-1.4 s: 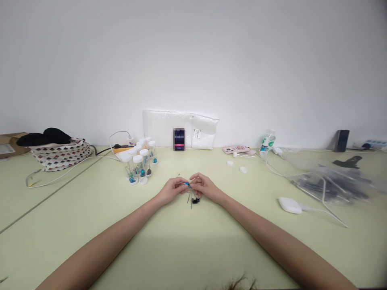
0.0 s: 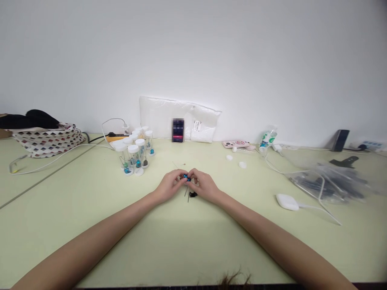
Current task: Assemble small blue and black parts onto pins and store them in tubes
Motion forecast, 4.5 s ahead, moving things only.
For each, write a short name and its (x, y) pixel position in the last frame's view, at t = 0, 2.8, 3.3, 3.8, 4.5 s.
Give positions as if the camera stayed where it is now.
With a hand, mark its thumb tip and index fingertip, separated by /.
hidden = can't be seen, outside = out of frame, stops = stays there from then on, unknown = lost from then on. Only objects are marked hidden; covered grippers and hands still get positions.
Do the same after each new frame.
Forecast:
blue and black part on a metal pin: (187, 177) (185, 171) (185, 171) (191, 167) (190, 171)
clear plastic tube with white cap: hidden hidden (161, 163) (172, 162) (182, 182)
right hand: (188, 182)/(188, 179) (220, 177)/(217, 166) (191, 155)/(191, 153) (192, 152)/(198, 163) (194, 150)/(206, 159)

